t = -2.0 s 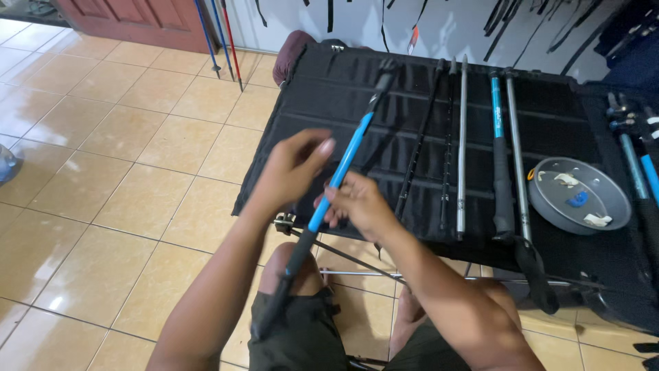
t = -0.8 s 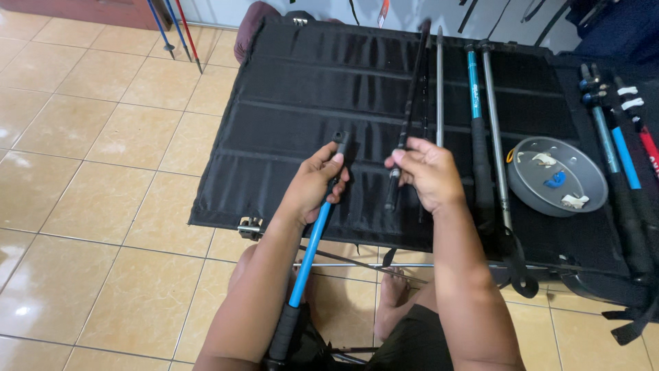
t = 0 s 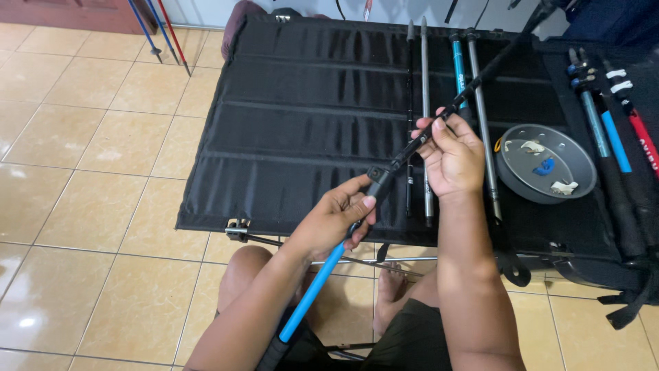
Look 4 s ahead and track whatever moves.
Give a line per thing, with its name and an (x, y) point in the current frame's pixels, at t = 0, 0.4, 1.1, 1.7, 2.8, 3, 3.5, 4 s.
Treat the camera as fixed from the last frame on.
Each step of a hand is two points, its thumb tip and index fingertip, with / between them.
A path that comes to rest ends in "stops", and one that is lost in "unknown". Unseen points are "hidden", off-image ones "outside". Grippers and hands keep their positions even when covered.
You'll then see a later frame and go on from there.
blue trekking pole section with black grip: (320, 280) (320, 281) (315, 278) (318, 285) (311, 281) (313, 283) (313, 281) (314, 252)
black pole section with clamp: (472, 88) (459, 84) (428, 78) (436, 87) (396, 130) (398, 142) (377, 156) (376, 121)
left hand: (373, 198)/(380, 177) (376, 203)/(379, 179) (366, 192)/(371, 166) (373, 204)/(376, 171) (363, 195)/(374, 166) (368, 199)/(378, 171) (366, 195)/(375, 189) (352, 156)/(364, 161)
right hand: (437, 121)/(438, 112) (428, 122)/(432, 111) (385, 150)/(384, 139) (421, 122)/(413, 112) (400, 141)/(400, 145) (428, 119)/(430, 99) (391, 147)/(389, 136) (484, 145)/(485, 133)

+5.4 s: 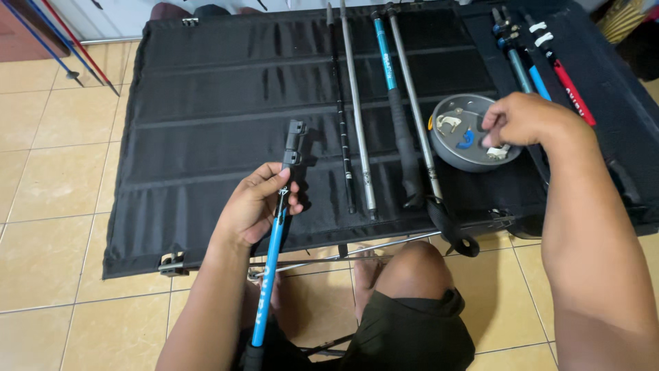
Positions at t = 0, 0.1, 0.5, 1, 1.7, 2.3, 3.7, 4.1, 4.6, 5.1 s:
blue trekking pole section with black grip: (271, 266) (272, 266) (271, 266) (268, 272) (273, 283) (270, 284) (260, 280) (255, 274) (257, 277) (254, 282)
black pole section with clamp: (295, 137) (296, 139) (294, 139) (292, 139) (290, 155) hidden (282, 141) (272, 133) (274, 137) (269, 140)
white clamp lever: (497, 151) (497, 154) (481, 131) (470, 112) (281, 150) (281, 161) (278, 162) (266, 155) (265, 157) (260, 162)
small metal thumb nut: hidden hidden (498, 149) hidden hidden hidden hidden (462, 112) (292, 149) (277, 164)
left hand: (288, 173)/(287, 174) (290, 174)/(288, 174) (289, 175)/(286, 175) (288, 176)/(285, 175) (282, 169)/(295, 170) (280, 167)/(294, 172) (276, 157)/(276, 174) (265, 152)/(270, 167) (260, 153)/(278, 163) (255, 156)/(270, 165)
right hand: (490, 146)/(484, 134) (493, 155)/(489, 137) (484, 134)/(476, 124) (471, 113)/(466, 99) (287, 151)/(276, 130) (285, 157)/(273, 151) (468, 151)/(472, 135) (465, 115)/(463, 104) (295, 153)/(294, 135) (278, 168)/(284, 162)

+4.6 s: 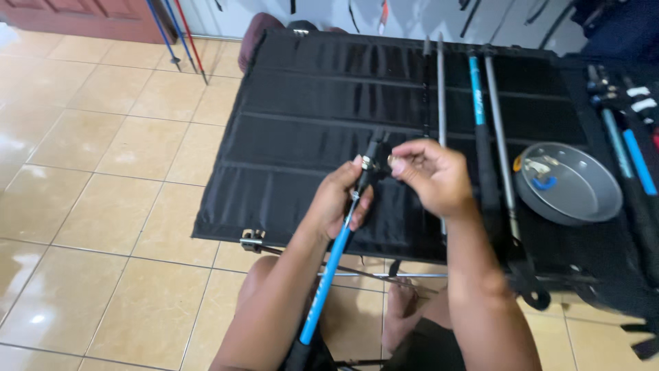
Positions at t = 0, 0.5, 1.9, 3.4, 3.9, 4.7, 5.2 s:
small metal thumb nut: (391, 161) (383, 171) (378, 173) (379, 173) (379, 173) (381, 174) (384, 174)
left hand: (360, 158)/(371, 171) (357, 160)/(367, 171) (356, 165)/(373, 168) (359, 171)/(377, 177) (359, 166)/(377, 172) stops
right hand: (393, 164)/(395, 148) (381, 175)/(389, 170) (378, 175)/(380, 169) (382, 172)/(379, 174) (381, 175)/(381, 174) (383, 174)/(383, 165) (384, 171)/(384, 173)

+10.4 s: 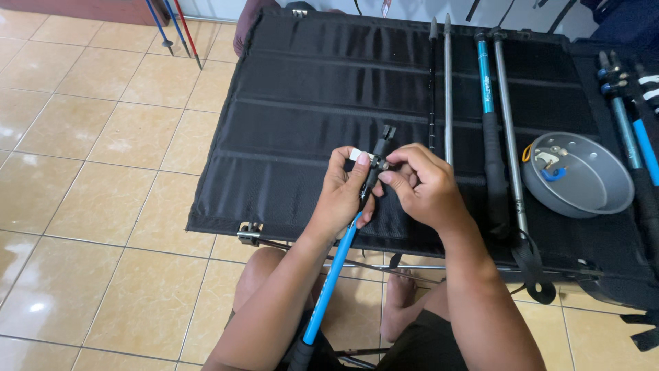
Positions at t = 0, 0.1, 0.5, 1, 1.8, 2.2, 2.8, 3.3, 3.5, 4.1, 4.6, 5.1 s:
white clamp lever: (357, 156) (357, 156) (358, 156) (357, 157) (358, 156) (359, 157) (359, 157) (370, 161) (369, 160) (368, 159) (370, 161) (373, 164)
left hand: (361, 155)/(363, 155) (362, 155)/(364, 155) (362, 155)/(363, 155) (361, 155)/(363, 155) (363, 155)/(365, 157) (364, 156)/(366, 159) (364, 156)/(367, 159) (356, 153)/(366, 159) (354, 149)/(383, 172) (354, 150)/(384, 180) (358, 152)/(381, 177) (358, 155)/(389, 186)
right hand: (383, 169)/(388, 165) (384, 168)/(388, 166) (382, 170)/(389, 166) (383, 170)/(388, 166) (389, 163)/(387, 176) (386, 162)/(383, 172) (388, 163)/(386, 177) (387, 163)/(384, 169) (389, 161)/(386, 178) (383, 170)/(385, 168) (391, 164)/(387, 183) (392, 164)/(387, 177)

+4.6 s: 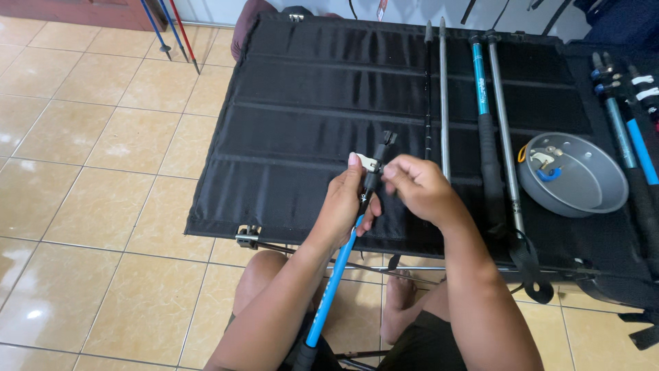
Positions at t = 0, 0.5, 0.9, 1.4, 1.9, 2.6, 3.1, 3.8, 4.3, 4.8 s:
blue trekking pole section with black grip: (336, 276) (338, 278) (335, 278) (348, 295) (343, 298) (325, 280) (324, 296) (322, 307) (323, 309) (317, 311)
black pole section with clamp: (384, 147) (387, 151) (385, 148) (413, 154) (406, 155) (384, 155) (389, 177) (394, 191) (399, 195) (392, 193)
white clamp lever: (367, 163) (369, 166) (365, 163) (390, 174) (389, 176) (378, 181) (377, 199) (378, 212) (381, 217) (374, 210)
small metal thumb nut: (382, 170) (386, 172) (382, 170) (408, 180) (403, 181) hidden hidden hidden hidden hidden
thin black pole section with tip: (428, 121) (428, 121) (428, 121) (428, 121) (428, 121) (428, 121) (438, 92) (480, 102) (481, 102) (456, 90)
left hand: (354, 155)/(378, 179) (354, 157)/(386, 187) (347, 154)/(391, 195) (373, 161)/(412, 209) (381, 161)/(406, 209) (384, 173)/(379, 171) (384, 180)/(393, 179) (388, 194)/(400, 190) (389, 201)/(406, 195) (385, 191)/(390, 190)
right hand: (387, 166)/(383, 185) (388, 166)/(383, 179) (386, 170)/(390, 170) (414, 169)/(372, 157) (402, 177)/(388, 170) (417, 172)/(431, 150) (424, 146)/(432, 128) (454, 128)/(460, 117) (451, 130)/(457, 116) (408, 159)/(412, 146)

